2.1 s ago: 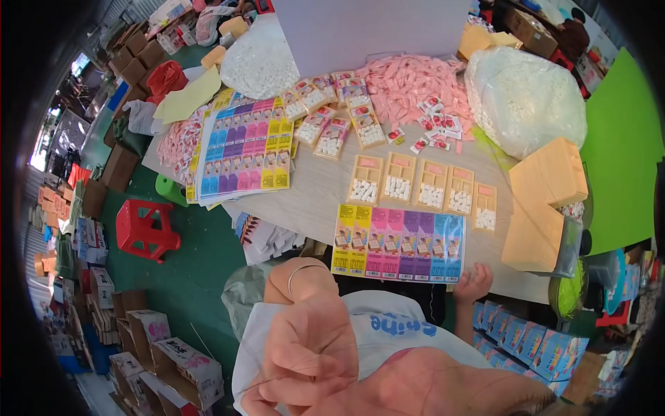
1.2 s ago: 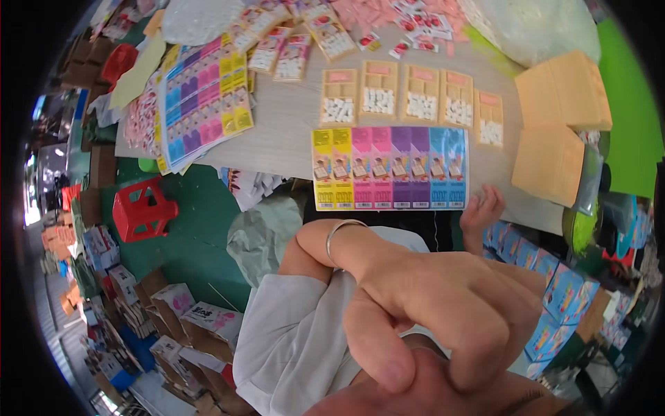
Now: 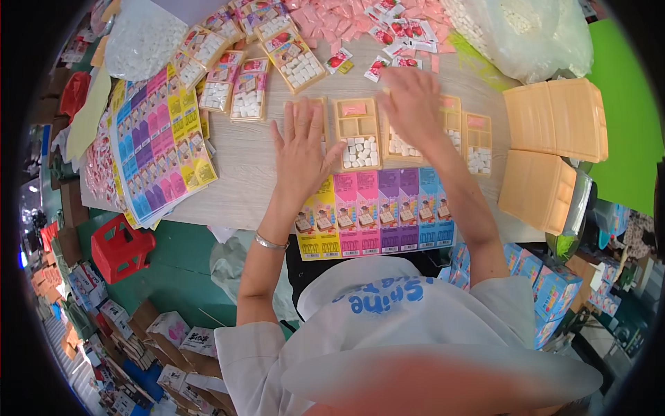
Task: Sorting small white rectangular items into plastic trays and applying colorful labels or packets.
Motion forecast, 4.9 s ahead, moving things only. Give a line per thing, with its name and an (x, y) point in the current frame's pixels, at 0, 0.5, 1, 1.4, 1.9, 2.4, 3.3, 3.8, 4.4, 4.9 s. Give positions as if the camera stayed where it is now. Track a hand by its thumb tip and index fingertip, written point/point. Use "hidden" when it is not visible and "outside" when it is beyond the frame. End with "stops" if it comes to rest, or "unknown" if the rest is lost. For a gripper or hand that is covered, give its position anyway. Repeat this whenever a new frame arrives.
left hand: (342, 141)/(317, 103) (362, 145)/(347, 102) (270, 174)/(261, 165) (276, 175)/(269, 167) (272, 183)/(270, 175) (273, 182)/(273, 176) (272, 178)/(274, 177) (316, 199)/(310, 189) (333, 202)/(318, 179) (450, 172)/(455, 135)
right hand: (381, 97)/(379, 75) (392, 208)/(389, 175) (391, 210)/(394, 177) (390, 206)/(395, 174) (390, 206)/(395, 174) (391, 206)/(396, 174) (389, 206)/(393, 174) (383, 215)/(389, 184) (465, 224)/(483, 205) (573, 196)/(577, 195)

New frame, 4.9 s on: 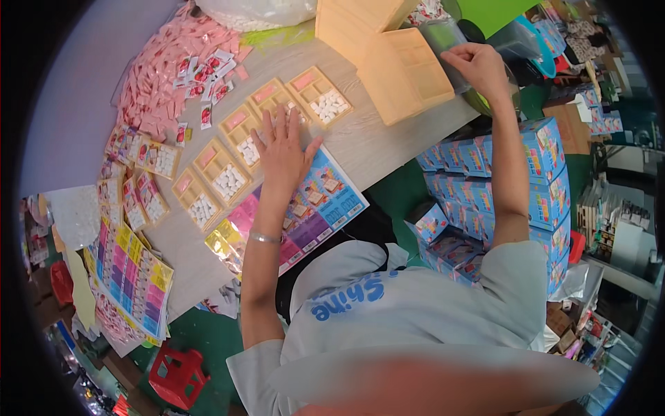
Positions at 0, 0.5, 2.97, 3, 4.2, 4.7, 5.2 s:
clear plastic lid: hidden (449, 55) (306, 124) (314, 116) (285, 100) (280, 108) (280, 108)
left hand: (317, 138)/(294, 108) (321, 175)/(296, 144) (229, 202)/(207, 186) (224, 200)/(204, 185) (265, 115)/(238, 107) (297, 104)/(259, 91) (338, 111)/(301, 83)
right hand: (450, 53)/(456, 50) (448, 51)/(447, 57) (319, 130)/(313, 114) (331, 110)/(326, 93) (274, 102)/(269, 82) (466, 69)/(482, 49) (457, 51)/(460, 56)

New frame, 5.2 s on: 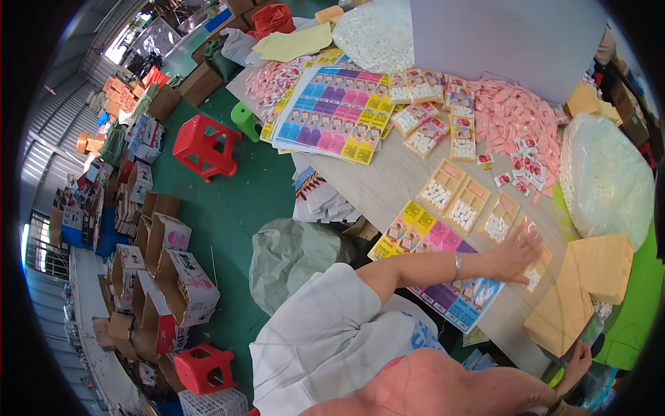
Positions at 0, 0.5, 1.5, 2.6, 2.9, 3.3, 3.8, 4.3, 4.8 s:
clear plastic lid: hidden (582, 336) (493, 311) (535, 263) (537, 269) stops
clear plastic lid: hidden hidden hidden hidden hidden (583, 341) (604, 365) (493, 272) (446, 180)
left hand: (527, 283)/(540, 248) (486, 317)/(500, 299) (506, 292)/(508, 291) (517, 261)/(531, 240) (527, 287)/(543, 264) (515, 299)/(536, 273) (489, 295)/(511, 273) (491, 279)/(495, 268) (443, 185)/(445, 178)
right hand: (582, 343)/(578, 347) (583, 342)/(579, 345) (518, 297)/(510, 300) (537, 270)/(548, 269) (563, 310)/(577, 306) (582, 341)/(580, 341) (599, 363)/(595, 360) (589, 337)/(589, 339) (585, 342)/(583, 341)

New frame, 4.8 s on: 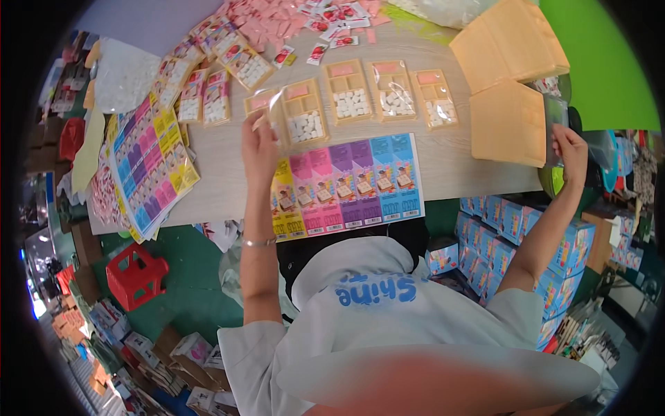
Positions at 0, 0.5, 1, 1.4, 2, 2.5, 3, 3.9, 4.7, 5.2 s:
yellow label strip: (276, 200) (276, 200) (276, 200) (276, 200) (276, 200) (276, 200) (276, 200) (277, 210) (302, 261) (259, 153)
clear plastic lid: (267, 112) (298, 109) stops
clear plastic lid: (556, 125) (558, 121) (598, 156) (304, 131) (260, 120) stops
left hand: (264, 122)/(262, 113) (297, 116)/(269, 102) (342, 121)/(319, 92) (289, 138)/(284, 123) (286, 138)/(262, 114) (279, 178)/(257, 171) (270, 178)/(277, 178) (273, 181)/(279, 178) (269, 174)/(275, 172) (259, 165)/(258, 151)
right hand: (556, 126)/(552, 125) (555, 126)/(553, 128) (612, 176)/(606, 168) (319, 116)/(314, 125) (319, 128)/(326, 107) (369, 161)/(370, 152) (284, 181)/(270, 170) (285, 180)/(273, 173) (352, 297)/(358, 288) (297, 142)/(306, 128)

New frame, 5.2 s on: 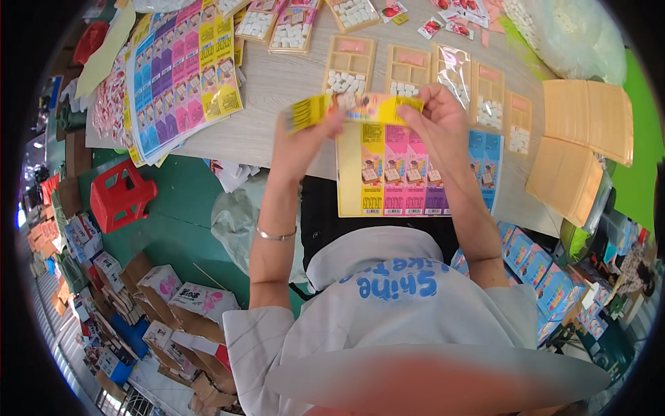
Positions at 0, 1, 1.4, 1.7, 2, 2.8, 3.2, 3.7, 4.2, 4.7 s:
beige tray of white pieces: (349, 69) (349, 69) (367, 72) (373, 77) (380, 76) (376, 92) (399, 158) (431, 150) (398, 211) (322, 31)
yellow label strip: (355, 108) (350, 61) (361, 61) (369, 66) (381, 63) (373, 85) (385, 146) (426, 150) (395, 217) (320, 19)
clear plastic lid: (349, 69) (349, 69) (367, 68) (373, 77) (380, 75) (376, 92) (397, 158) (431, 150) (398, 215) (322, 31)
left hand: (345, 120)/(340, 102) (339, 64)/(317, 76) (360, 66)/(340, 71) (360, 71)/(338, 73) (378, 68)/(358, 62) (363, 92)/(358, 78) (380, 153)/(380, 114) (341, 158)/(296, 140) (398, 203)/(401, 193) (313, 19)/(301, 13)
right hand: (396, 112)/(412, 102) (369, 63)/(391, 42) (374, 62)/(391, 41) (390, 65)/(407, 45) (396, 64)/(411, 44) (419, 81)/(426, 54) (419, 136)/(417, 115) (440, 162)/(441, 141) (413, 207)/(415, 194) (440, 155)/(453, 118)

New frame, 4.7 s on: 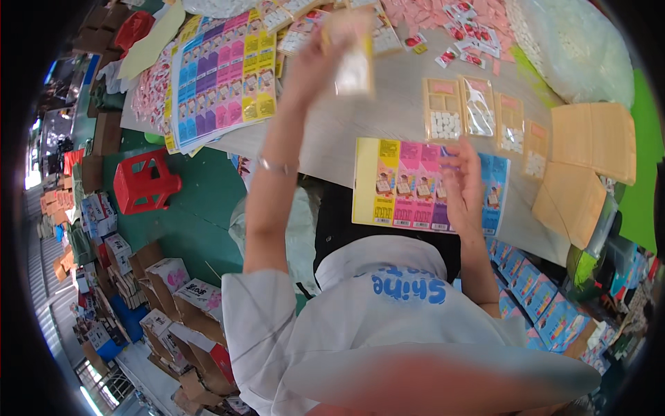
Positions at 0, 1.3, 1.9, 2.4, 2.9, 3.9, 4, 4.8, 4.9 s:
beige tray of white pieces: (352, 54) hidden hidden (347, 11) stops
beige tray of white pieces: (444, 109) (444, 109) (444, 109) (441, 102) (415, 112) (418, 105) (424, 118) (444, 145) (439, 146)
yellow label strip: (386, 183) (376, 185) (377, 186) (433, 196) (417, 101) (417, 100) (419, 113) (435, 148) (432, 157)
clear plastic lid: (444, 109) (444, 109) (444, 109) (439, 102) (415, 112) (418, 105) (424, 118) (444, 145) (439, 146)
left hand: (345, 43)/(336, 37) (371, 152)/(374, 151) (370, 136)/(366, 135) (450, 125)/(454, 98) (403, 100)/(396, 103) (414, 106)/(406, 100) (410, 120)/(410, 107) (404, 154)/(391, 137) (410, 158)/(399, 140)
right hand: (446, 169)/(459, 137) (396, 165)/(391, 150) (398, 190)/(396, 186) (473, 179)/(491, 166) (443, 103)/(454, 97) (448, 103)/(457, 98) (455, 115)/(455, 102) (456, 163)/(456, 149) (453, 167)/(453, 153)

